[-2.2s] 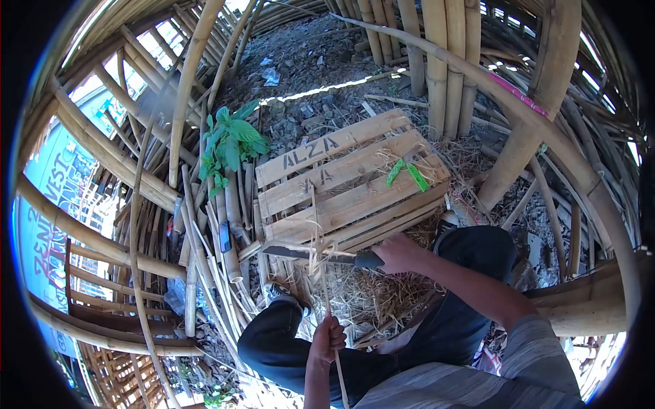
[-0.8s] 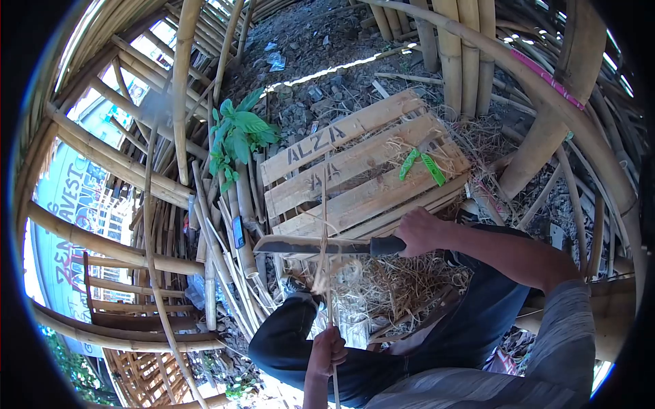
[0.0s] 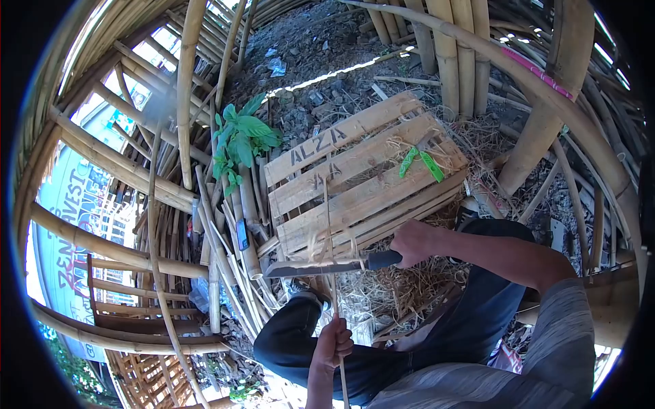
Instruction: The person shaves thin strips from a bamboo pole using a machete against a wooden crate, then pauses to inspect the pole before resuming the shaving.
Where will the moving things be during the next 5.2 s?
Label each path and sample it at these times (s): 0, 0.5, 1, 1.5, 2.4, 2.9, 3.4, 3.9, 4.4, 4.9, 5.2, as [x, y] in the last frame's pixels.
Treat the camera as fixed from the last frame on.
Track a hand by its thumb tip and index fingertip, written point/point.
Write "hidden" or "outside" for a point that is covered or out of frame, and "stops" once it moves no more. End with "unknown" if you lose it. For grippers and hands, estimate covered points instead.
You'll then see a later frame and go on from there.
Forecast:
machete with black handle: [343, 266] [351, 259] [351, 253] [348, 248] [342, 245] [347, 235] [349, 239] [349, 236] [348, 265] [353, 241] [353, 236]
left hand: [333, 315]/[337, 333] [336, 326]/[338, 342] [333, 331]/[337, 347] [332, 324]/[337, 341] [337, 312]/[337, 329] [335, 321]/[332, 335] [338, 319]/[342, 336] [336, 316]/[337, 333] [337, 317]/[339, 334] [331, 332]/[333, 347] [332, 329]/[331, 344]
right hand: [404, 263]/[406, 250] [410, 254]/[411, 241] [410, 253]/[413, 239] [410, 241]/[411, 229] [383, 268]/[392, 252] [390, 247]/[397, 235] [389, 262]/[398, 257] [393, 234]/[394, 226] [387, 263]/[387, 252] [393, 250]/[391, 239] [394, 237]/[394, 228]

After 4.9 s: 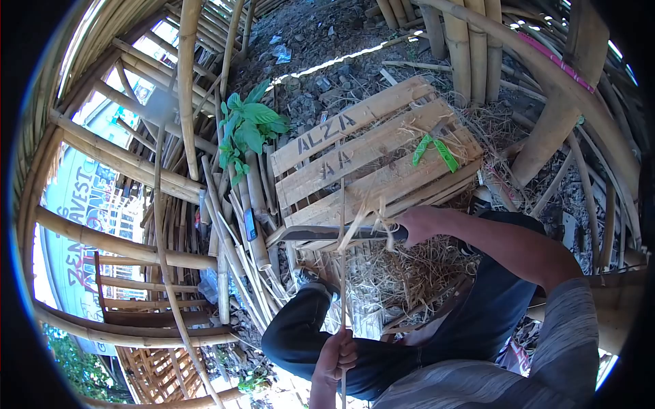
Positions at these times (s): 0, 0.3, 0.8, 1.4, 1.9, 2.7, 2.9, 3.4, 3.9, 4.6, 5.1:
machete with black handle: [363, 233] [363, 228] [358, 254] [364, 216] [366, 224] [358, 263] [359, 251] [367, 213] [363, 258] [366, 226] [365, 229]
long thin bamboo strip: [343, 315] [343, 314] [346, 314] [346, 311] [341, 322] [336, 316] [340, 314] [345, 313] [346, 325] [345, 321] [340, 329]
left hand: [340, 328]/[342, 343] [341, 325]/[340, 341] [344, 323]/[347, 340] [342, 324]/[341, 341] [336, 335]/[336, 354] [333, 324]/[332, 342] [335, 326]/[335, 344] [341, 328]/[339, 346] [342, 342]/[345, 359] [344, 341]/[346, 358] [339, 353]/[340, 369]
right hand: [405, 243]/[403, 231] [407, 229]/[406, 220] [401, 256]/[403, 246] [406, 214]/[405, 205] [409, 230]/[410, 223] [404, 265]/[406, 255] [403, 252]/[404, 242] [408, 210]/[408, 202] [409, 246]/[408, 237] [409, 233]/[412, 226] [409, 231]/[409, 225]

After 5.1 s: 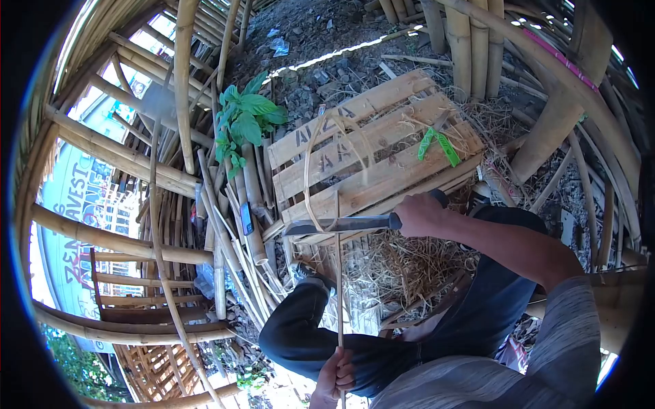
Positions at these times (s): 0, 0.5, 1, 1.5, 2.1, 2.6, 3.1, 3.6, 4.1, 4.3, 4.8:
machete with black handle: [364, 223] [360, 255] [369, 213] [379, 192] [380, 198] [370, 160] [363, 159] stops
long thin bamboo strip: [340, 325] [342, 328] [344, 332] [352, 339] [306, 302] [267, 254] [279, 206] [280, 220] [231, 183] [232, 184] [224, 176]
left hand: [338, 349]/[340, 366] [339, 347]/[342, 364] [337, 353]/[341, 368] [348, 363]/[352, 376] [313, 345]/[318, 360] [273, 290]/[281, 309] [280, 215]/[276, 223] [309, 211]/[299, 211] [255, 189]/[247, 188] [266, 190]/[268, 185] [266, 190]/[264, 180]
right hand: [410, 226]/[410, 219] [406, 255]/[405, 248] [410, 213]/[409, 203] [416, 206]/[418, 198] [430, 208]/[432, 197] [405, 185]/[410, 180] [385, 170]/[382, 149] [395, 174]/[391, 157] [372, 180]/[379, 181] [371, 185]/[376, 193] [358, 208]/[361, 208]

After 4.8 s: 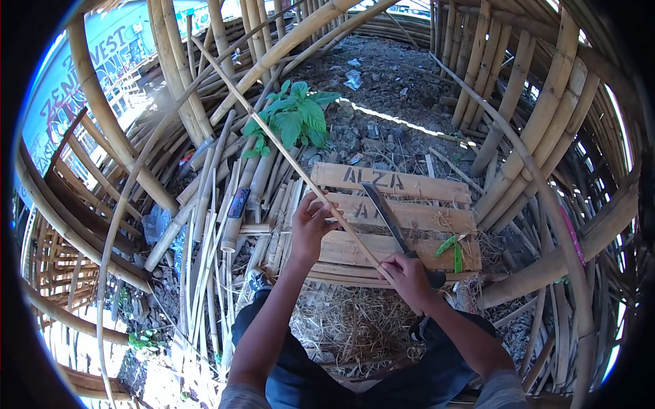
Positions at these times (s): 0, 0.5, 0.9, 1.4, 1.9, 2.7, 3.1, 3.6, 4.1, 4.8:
long thin bamboo strip: [292, 162] [314, 170] [326, 170] [329, 170] [328, 170] [313, 174] [280, 175] [265, 172] [291, 171] [315, 150]
left hand: [328, 204]/[327, 193] [335, 207]/[334, 195] [345, 211]/[345, 197] [336, 213]/[338, 195] [339, 209]/[340, 194] [320, 197]/[326, 182] [285, 186]/[291, 170] [270, 194]/[273, 176] [301, 199]/[304, 179] [326, 204]/[327, 185]
right hand: [385, 265]/[386, 267] [378, 280]/[378, 276] [378, 280]/[380, 277] [370, 278]/[370, 272] [358, 282]/[358, 278] [358, 281]/[362, 277] [368, 300]/[371, 296] [392, 304]/[386, 301] [356, 304]/[354, 288] [349, 302]/[351, 298]

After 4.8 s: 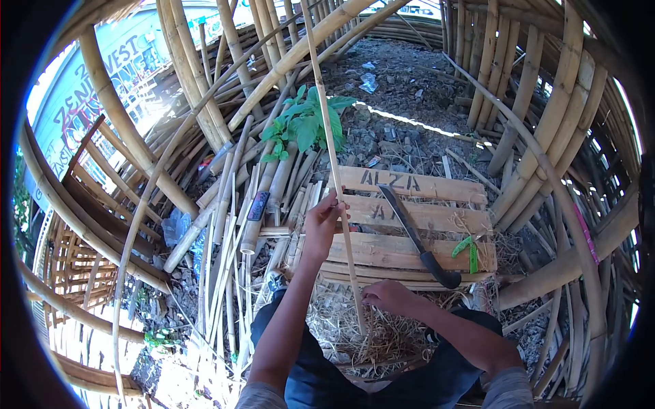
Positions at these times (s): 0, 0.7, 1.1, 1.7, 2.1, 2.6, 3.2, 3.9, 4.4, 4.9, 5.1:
long thin bamboo strip: [332, 153] [354, 130] [305, 124] [337, 167] [344, 164] [343, 168] [328, 165] [301, 143] [340, 120] [386, 130] [392, 139]
left hand: [343, 205]/[344, 187] [362, 216]/[365, 198] [323, 195]/[324, 177] [346, 209]/[350, 192] [350, 204]/[365, 212] [351, 206]/[358, 218] [345, 204]/[349, 218] [317, 201]/[324, 216] [353, 218]/[350, 230] [382, 240]/[376, 248] [390, 248]/[382, 251]
right hand: [365, 301]/[367, 298] [370, 299]/[369, 296] [386, 321]/[386, 319] [361, 297]/[357, 285] [364, 279]/[364, 276] [367, 281]/[367, 278] [370, 281]/[375, 284] [396, 290]/[396, 288] [379, 276]/[378, 264] [404, 234]/[403, 224] [401, 225]/[400, 213]

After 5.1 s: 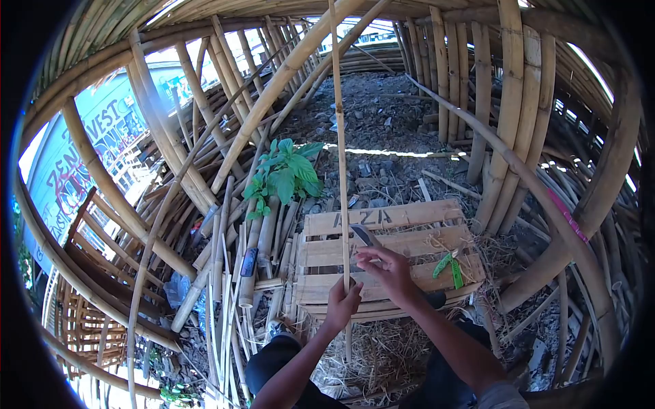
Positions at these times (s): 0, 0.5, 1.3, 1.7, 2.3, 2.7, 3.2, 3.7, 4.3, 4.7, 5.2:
machete with black handle: [372, 242] [372, 242] [372, 242] [372, 242] [372, 242] [372, 242] [393, 267] [386, 262] [398, 275] [363, 319] [359, 328]
long thin bamboo strip: [343, 184] [358, 193] [406, 190] [348, 171] [280, 284] [300, 291] [295, 286] [293, 281] [331, 340] [333, 356] [336, 362]
left hand: [361, 284]/[353, 288] [371, 284]/[366, 291] [410, 287]/[407, 296] [366, 283]/[354, 272] [319, 310]/[316, 291] [299, 297]/[293, 299] [295, 290]/[290, 294] [283, 304]/[283, 316] [325, 348]/[325, 362] [330, 359]/[326, 375] [336, 366]/[335, 379]
right hand: [362, 263]/[360, 251] [369, 258]/[368, 248] [406, 262]/[403, 258] [372, 277]/[372, 269] [351, 302]/[342, 292] [364, 289]/[359, 279] [405, 294]/[412, 278] [397, 289]/[404, 291] [409, 305]/[413, 302] [388, 342]/[396, 331] [391, 340]/[395, 333]

